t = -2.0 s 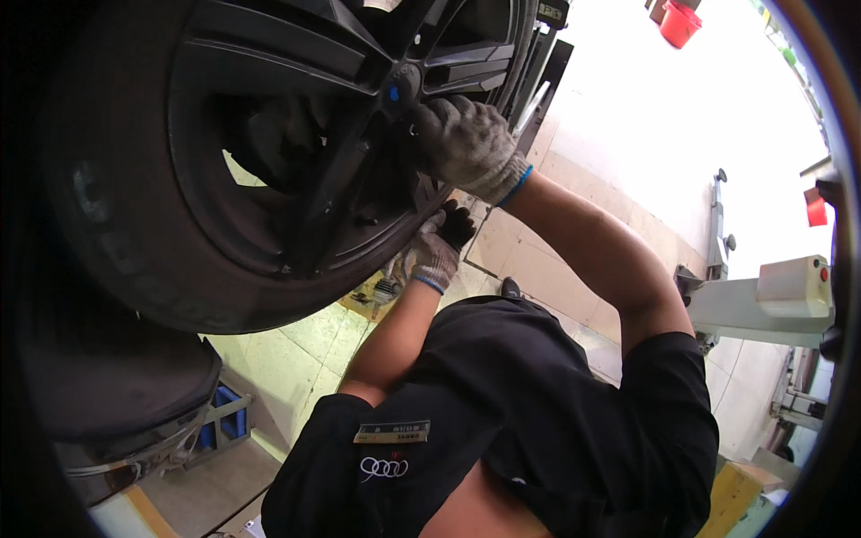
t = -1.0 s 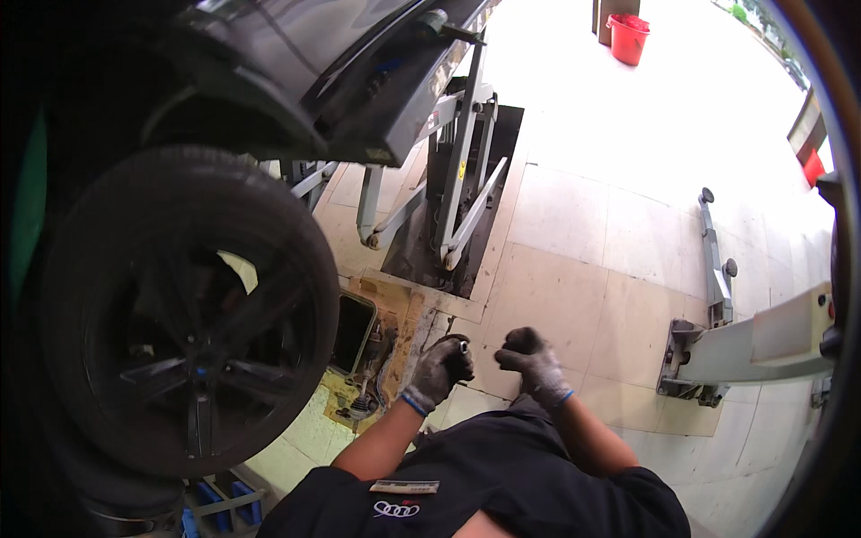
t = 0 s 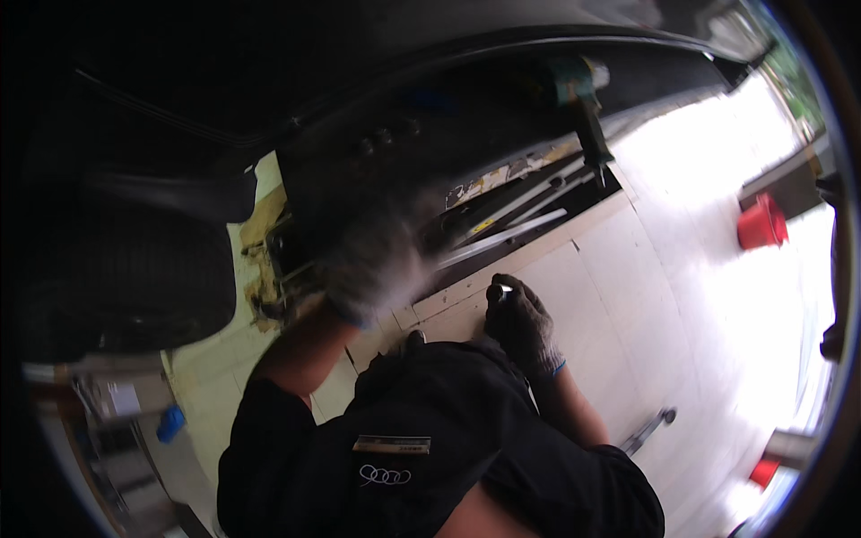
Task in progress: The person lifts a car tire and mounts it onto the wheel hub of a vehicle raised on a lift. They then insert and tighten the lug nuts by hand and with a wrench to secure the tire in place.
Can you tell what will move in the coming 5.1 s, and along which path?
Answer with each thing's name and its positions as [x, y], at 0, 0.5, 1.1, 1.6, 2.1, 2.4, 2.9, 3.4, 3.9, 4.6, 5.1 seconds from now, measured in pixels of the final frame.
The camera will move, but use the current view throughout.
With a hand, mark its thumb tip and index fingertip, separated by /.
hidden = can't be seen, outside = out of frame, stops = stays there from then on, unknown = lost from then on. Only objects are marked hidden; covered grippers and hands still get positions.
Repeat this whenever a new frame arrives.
chrome socket: [500, 292] [524, 253] [367, 383] [280, 433] [198, 396] [183, 376] [158, 390] [143, 368] [110, 314] [112, 303] [111, 317]
dark lug bolt: [365, 145] [354, 264] [354, 406] [252, 458] [185, 405] [168, 382] [137, 392] [130, 374] hidden hidden hidden
left hand: [455, 237]/[430, 189] [419, 132]/[389, 120] [365, 411]/[341, 394] [269, 456]/[252, 441] [192, 408]/[187, 398] [176, 384]/[172, 376] [150, 391]/[141, 386] [144, 375]/[141, 366] [196, 365]/[201, 360] [210, 371]/[215, 367] [214, 375]/[221, 373]
right hand: [519, 289]/[492, 281] [543, 238]/[515, 237] [391, 381]/[371, 364] [276, 426]/[280, 431] [193, 387]/[203, 391] [182, 382]/[188, 370] [155, 402]/[163, 383] [142, 378]/[145, 361] [113, 320]/[108, 311] [105, 307]/[123, 303] [114, 321]/[113, 320]

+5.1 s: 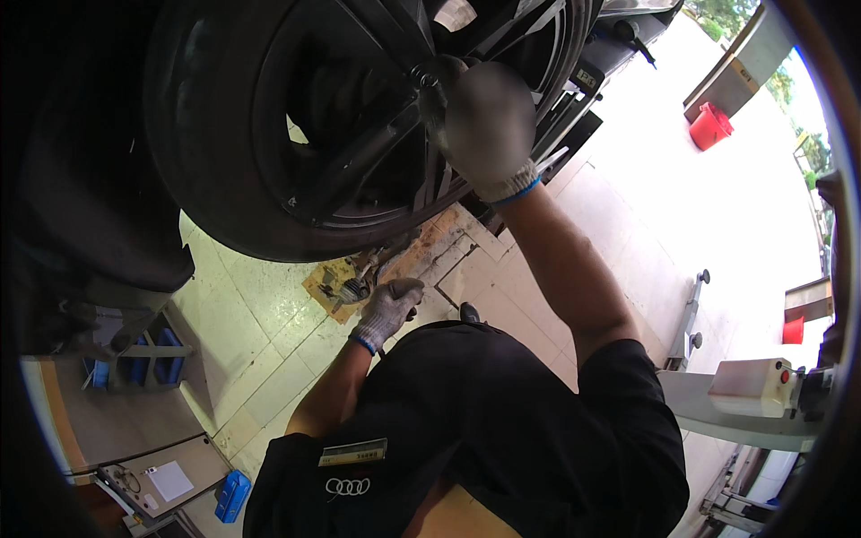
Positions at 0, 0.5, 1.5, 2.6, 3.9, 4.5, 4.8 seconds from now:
chrome socket: [426, 81] [429, 76] [432, 77] hidden [442, 76] stops
left hand: [418, 290]/[422, 288] [423, 288]/[427, 285] [424, 294]/[426, 292] [420, 298]/[423, 298] [424, 261]/[427, 262] [419, 275]/[423, 276] [415, 278]/[418, 279]
right hand: [422, 93]/[438, 82] [431, 88]/[439, 98] [437, 93]/[443, 90] [431, 92]/[450, 67] [434, 88]/[450, 75] [442, 86]/[456, 72] [423, 83]/[443, 72]

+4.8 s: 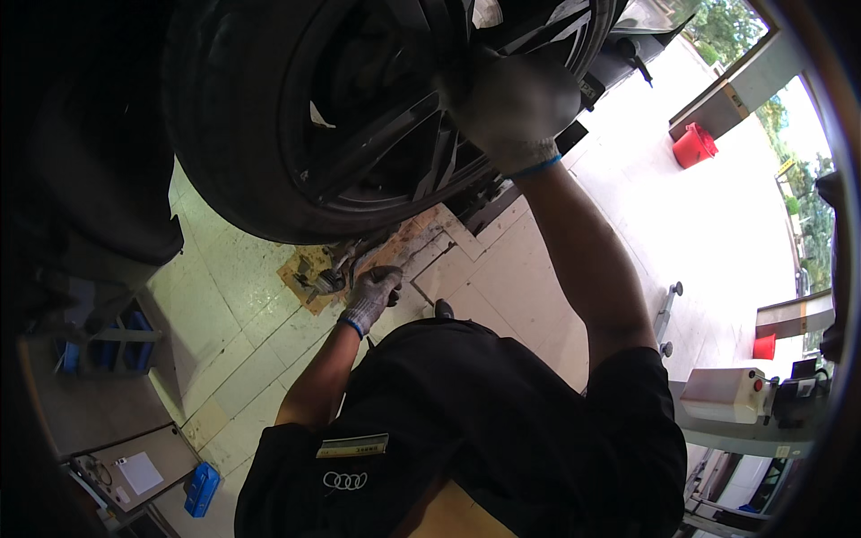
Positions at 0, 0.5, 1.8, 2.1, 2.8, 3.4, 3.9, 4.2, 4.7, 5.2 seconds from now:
chrome socket: [458, 71] [453, 70] hidden [451, 67] [448, 68] [446, 66] [452, 68] [446, 69] [449, 67] [480, 151]
left hand: [398, 274]/[401, 274] [399, 278]/[401, 282] [405, 284]/[407, 286] [398, 288]/[400, 289] [401, 286]/[402, 287] [395, 283]/[397, 285] [398, 286]/[399, 288] [389, 292]/[392, 293] [385, 297]/[387, 299] [381, 305]/[383, 306]
right hand: [438, 75]/[458, 68] [445, 79]/[463, 64] [439, 92]/[438, 81] [462, 81]/[466, 65] [441, 109]/[448, 79] [449, 86]/[450, 76] [453, 79]/[460, 63] [451, 83]/[455, 71] [450, 84]/[457, 67] [451, 89]/[449, 59]

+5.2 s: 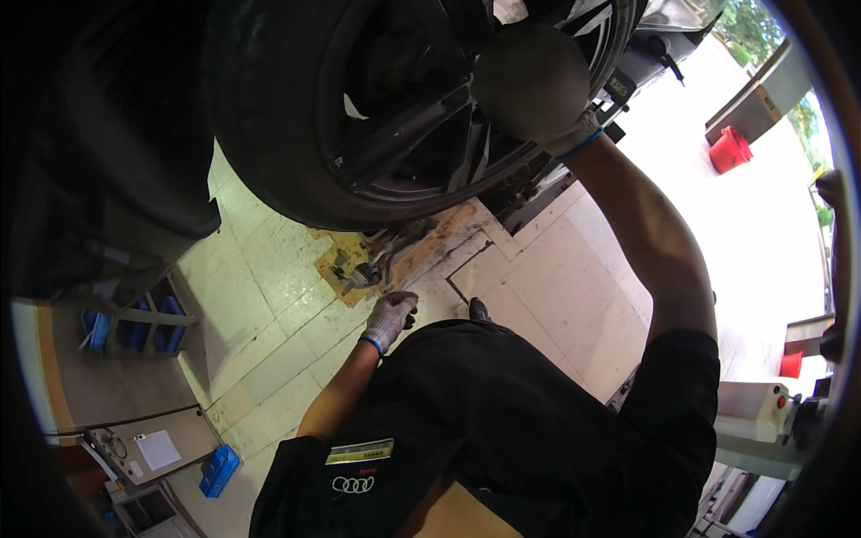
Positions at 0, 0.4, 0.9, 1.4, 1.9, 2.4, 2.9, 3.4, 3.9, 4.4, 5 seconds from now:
chrome socket: [511, 145] [529, 201] [542, 255] [639, 199] [652, 163] [655, 123] [663, 153] [615, 242] [545, 231] [513, 114] [504, 91]
dark lug bolt: hidden hidden hidden [615, 47] [634, 82] [651, 124] [666, 173] [625, 252] [583, 185] [513, 102] hidden
dark lug bolt: hidden hidden hidden [626, 48] [626, 48] [625, 42] [668, 182] hidden hidden hidden [427, 289]
left hand: [413, 297]/[416, 298] [416, 299]/[419, 300] [540, 251]/[544, 246] [640, 202]/[641, 179] [631, 70]/[608, 48] [624, 44]/[612, 51] [665, 184]/[648, 176] [621, 258]/[611, 247] [558, 229]/[533, 219] [461, 252]/[459, 239] [419, 287]/[426, 270]
right hand: [481, 84]/[477, 55] [514, 98]/[522, 71] [547, 255]/[545, 253] [647, 201]/[638, 203] [657, 164]/[649, 164] [661, 123]/[652, 122] [667, 151]/[660, 142] [627, 239]/[611, 235] [558, 227]/[537, 238] [519, 131]/[528, 108] [501, 94]/[517, 90]

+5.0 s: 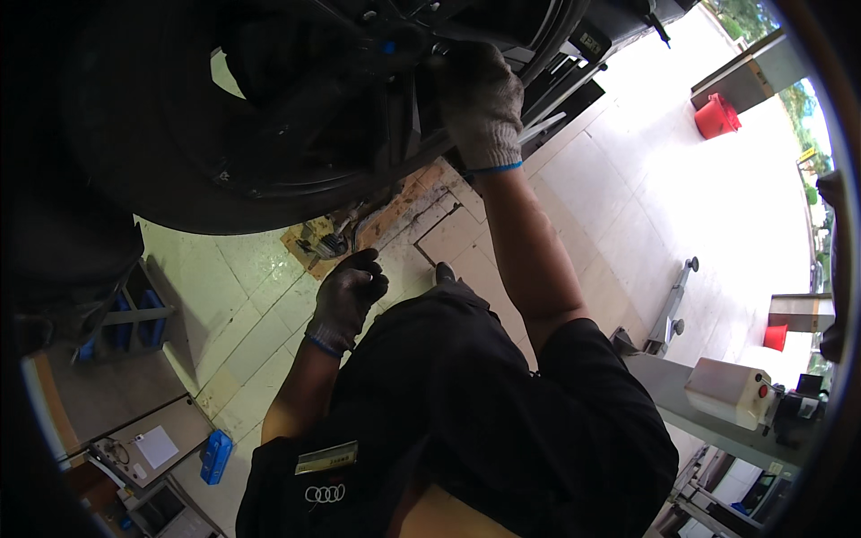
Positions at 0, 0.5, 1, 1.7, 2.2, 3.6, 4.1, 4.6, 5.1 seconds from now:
chrome socket: [437, 54] [443, 54] [442, 53] [440, 53] [443, 56] [451, 37] [453, 37] [440, 51] [438, 50]
dark lug bolt: [370, 277] [382, 270] [381, 271] [389, 269] [389, 270] hidden hidden hidden [377, 290]
left hand: [363, 274]/[371, 253] [374, 261]/[383, 249] [376, 260]/[386, 252] [384, 257]/[396, 250] [384, 259]/[394, 252] [523, 279]/[489, 268] [457, 230]/[423, 264] [394, 295]/[382, 291] [392, 298]/[387, 289]
right hand: [432, 58]/[455, 50] [462, 56]/[464, 50] [446, 69]/[458, 56] [442, 70]/[448, 55] [433, 63]/[450, 46] [456, 61]/[474, 44] [452, 56]/[474, 42] [446, 64]/[461, 40] [438, 56]/[456, 57]

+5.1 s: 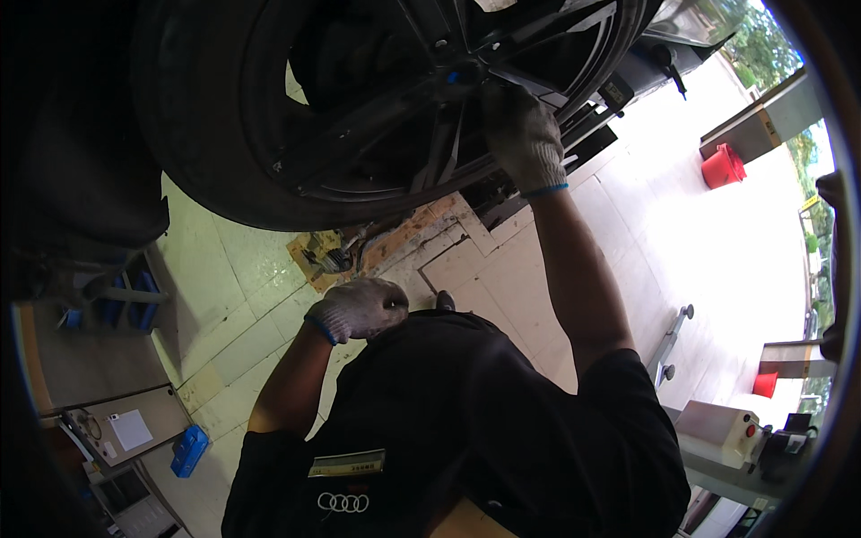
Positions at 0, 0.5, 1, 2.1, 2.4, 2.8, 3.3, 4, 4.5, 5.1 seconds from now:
chrome socket: [490, 83] [490, 85] [491, 86] [492, 86] [492, 86] [492, 86] [492, 86] [495, 99] [497, 101] hidden
left hand: [407, 314]/[400, 305] [466, 202]/[465, 218] [480, 173]/[488, 175] [397, 226]/[394, 223] [394, 237]/[388, 233] [392, 240]/[389, 236] [393, 236]/[389, 233] [399, 228]/[397, 228] [405, 224]/[402, 219] [409, 220]/[408, 214]
right hand: [485, 89]/[498, 92] [481, 95]/[504, 97] [489, 108]/[507, 94] outside outside outside outside [489, 112]/[509, 88] [485, 111]/[509, 100] [494, 113]/[499, 102]

